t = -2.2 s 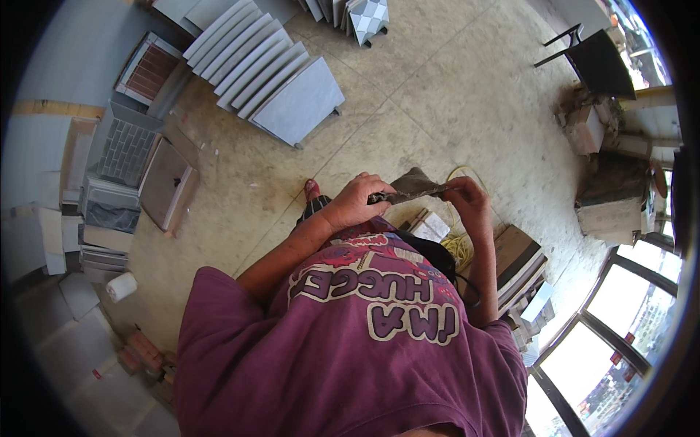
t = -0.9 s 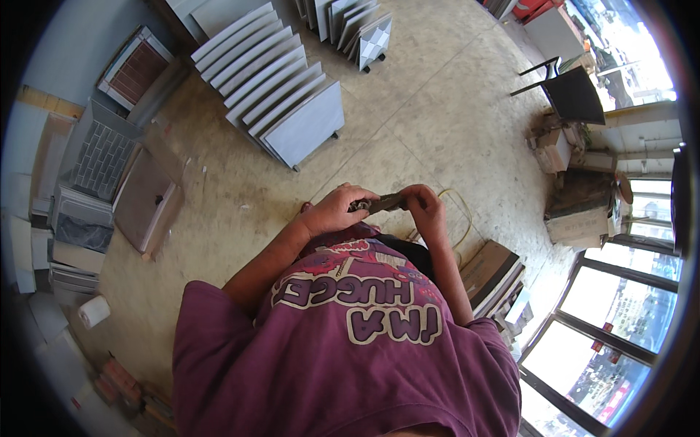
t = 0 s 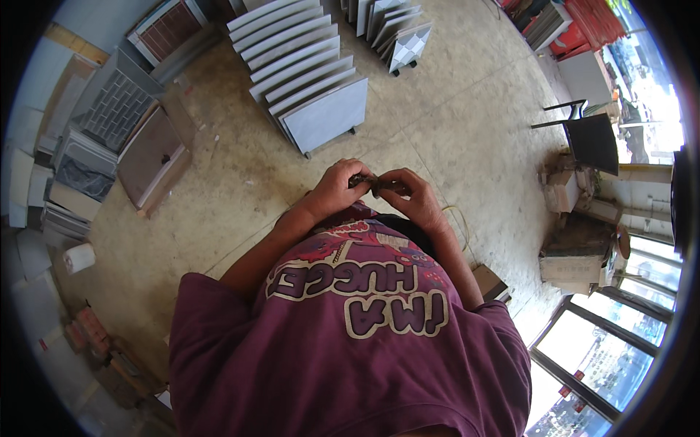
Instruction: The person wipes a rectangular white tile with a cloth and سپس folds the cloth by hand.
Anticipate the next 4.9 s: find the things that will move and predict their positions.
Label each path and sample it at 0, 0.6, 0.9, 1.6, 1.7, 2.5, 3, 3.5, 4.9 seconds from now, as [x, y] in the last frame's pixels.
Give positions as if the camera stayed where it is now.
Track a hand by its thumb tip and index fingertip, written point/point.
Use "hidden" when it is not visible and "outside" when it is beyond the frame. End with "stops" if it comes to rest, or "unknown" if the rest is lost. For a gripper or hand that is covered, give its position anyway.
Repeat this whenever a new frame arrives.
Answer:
grey-brown cloth: [377, 185] [399, 186] [402, 173] [350, 145] [340, 145] [319, 113] [333, 103] [312, 87] [336, 60]
left hand: [368, 185]/[369, 177] [391, 195]/[392, 180] [381, 189]/[380, 179] [341, 155]/[348, 135] [333, 153]/[343, 135] [293, 120]/[298, 110] [301, 109]/[306, 103] [277, 70]/[281, 66] [319, 26]/[324, 25]
right hand: [385, 194]/[384, 180] [413, 186]/[413, 175] [424, 173]/[425, 165] [369, 152]/[370, 143] [356, 150]/[356, 141] [345, 121]/[346, 116] [368, 113]/[370, 108] [345, 121]/[349, 110] [372, 86]/[373, 84]

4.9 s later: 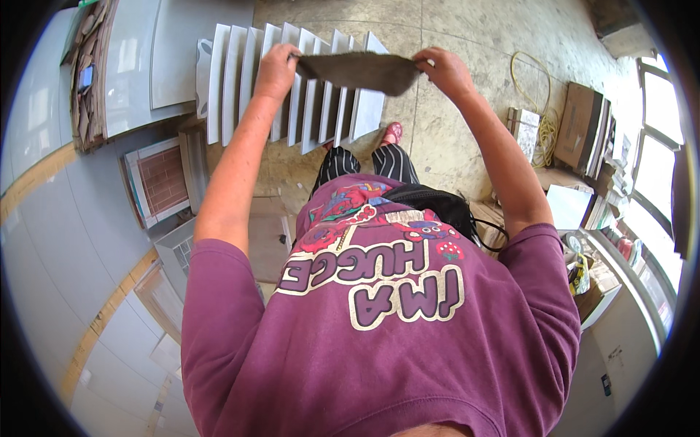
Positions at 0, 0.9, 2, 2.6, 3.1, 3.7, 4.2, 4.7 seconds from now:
grey-brown cloth: [359, 71] [319, 151] [321, 114] [304, 91] [283, 46] [273, 131] [238, 30] [231, 128]
left hand: [295, 57]/[296, 51] [276, 170]/[279, 168] [280, 142]/[281, 138] [259, 73]/[261, 67] [231, 77]/[233, 73] [222, 124]/[222, 120] [189, 45]/[189, 41] [188, 156]/[188, 152]
right hand: [421, 64]/[417, 59] [365, 157]/[359, 154] [369, 141]/[365, 139] [363, 71]/[363, 65] [328, 74]/[327, 70] [310, 115]/[307, 110] [289, 39]/[291, 32] [261, 148]/[256, 146]

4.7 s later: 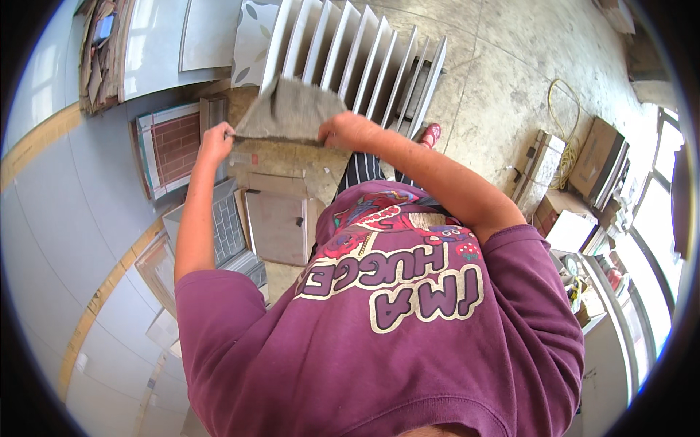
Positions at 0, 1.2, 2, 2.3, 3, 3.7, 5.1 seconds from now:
grey-brown cloth: [290, 111] [338, 63] [433, 143] [469, 160] [515, 165] [554, 123] [559, 10]
left hand: [228, 134]/[229, 130] [280, 94]/[283, 89] [398, 166]/[395, 160] [425, 173]/[423, 167] [470, 175]/[467, 170] [526, 133]/[526, 129] [540, 23]/[537, 19]
right hand: [330, 142]/[322, 138] [391, 108]/[385, 104] [484, 127]/[479, 124] [513, 141]/[509, 137] [555, 169]/[552, 162] [582, 142]/[580, 137] [586, 24]/[582, 20]

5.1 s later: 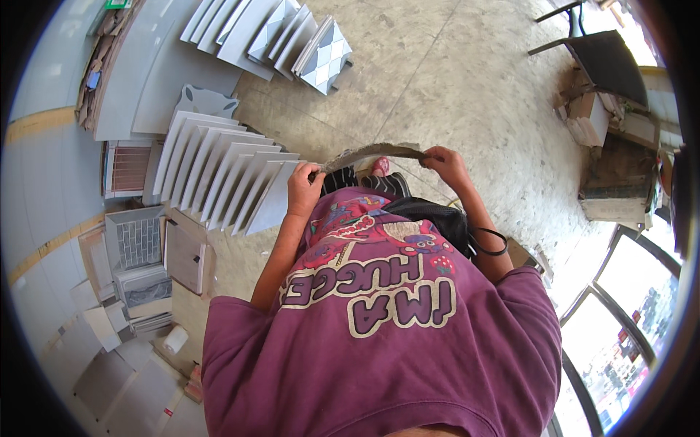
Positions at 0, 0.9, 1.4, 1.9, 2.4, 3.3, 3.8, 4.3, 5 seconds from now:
grey-brown cloth: [372, 152] [316, 91] [312, 68] [320, 43] outside [265, 62] outside [277, 57] outside
left hand: [322, 174]/[318, 171] [272, 107]/[269, 104] [265, 78]/[262, 76] [271, 42]/[269, 39] outside [234, 51]/[236, 50] outside [233, 66]/[234, 66] outside
right hand: [427, 162]/[426, 157] [383, 99]/[384, 96] [368, 78]/[369, 76] [373, 57]/[374, 55] [345, 9]/[346, 6] [307, 58]/[308, 57] [335, 4]/[339, 4] [302, 70]/[302, 69] outside

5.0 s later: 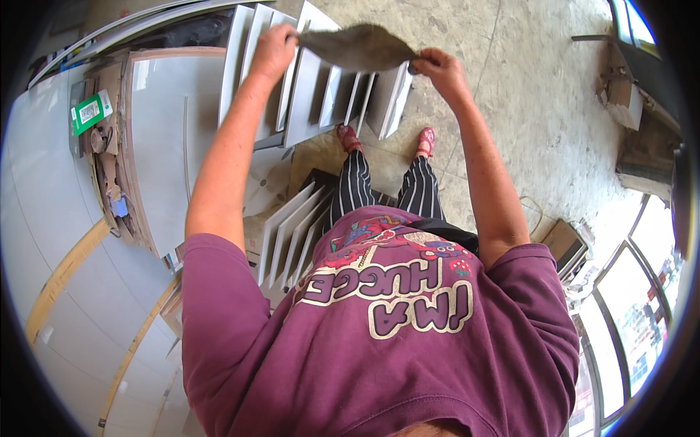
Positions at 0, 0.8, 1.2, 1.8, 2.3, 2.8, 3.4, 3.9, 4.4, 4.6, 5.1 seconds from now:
grey-brown cloth: [358, 48] [256, 136] [235, 134] [256, 3] [249, 132] [228, 121] [259, 15] [252, 153] [235, 120] [238, 80] [256, 43]
left hand: [293, 40]/[292, 35] [197, 157]/[197, 156] [181, 116]/[180, 114] [189, 18]/[189, 13] [195, 150]/[195, 147] [177, 99]/[176, 96] [190, 30]/[191, 25] [201, 165]/[201, 164] [181, 102]/[181, 100] [186, 51]/[187, 48] [200, 79]/[200, 76]
right hand: [415, 62]/[415, 55] [289, 167]/[285, 164] [276, 130]/[274, 122] [311, 29]/[315, 21] [285, 169]/[280, 165] [278, 121]/[277, 114] [315, 42]/[319, 34] [286, 186]/[281, 181] [289, 112]/[287, 105] [308, 62]/[310, 56] [310, 81]/[314, 71]

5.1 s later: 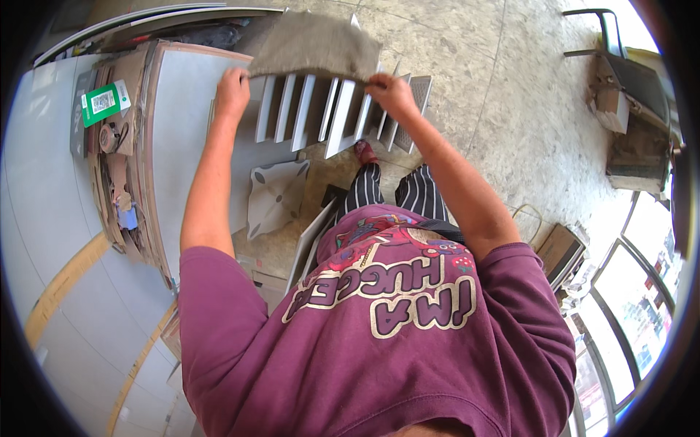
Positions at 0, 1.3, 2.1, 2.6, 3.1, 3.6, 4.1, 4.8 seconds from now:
grey-brown cloth: [315, 47] [433, 116] [539, 128] [539, 144] [539, 143] [551, 157] [563, 175] [557, 185]
left hand: [245, 76]/[245, 74] [339, 152]/[338, 144] [471, 142]/[466, 125] [491, 148]/[483, 139] [493, 129]/[483, 125] [553, 139]/[549, 134] [571, 186]/[575, 147] [562, 183]/[568, 155]
right hand: [368, 91]/[370, 82] [501, 67]/[491, 53] [598, 94]/[591, 81] [601, 115]/[598, 105] [582, 126]/[577, 114] [568, 149]/[565, 125] [577, 159]/[580, 132] [570, 171]/[573, 163]

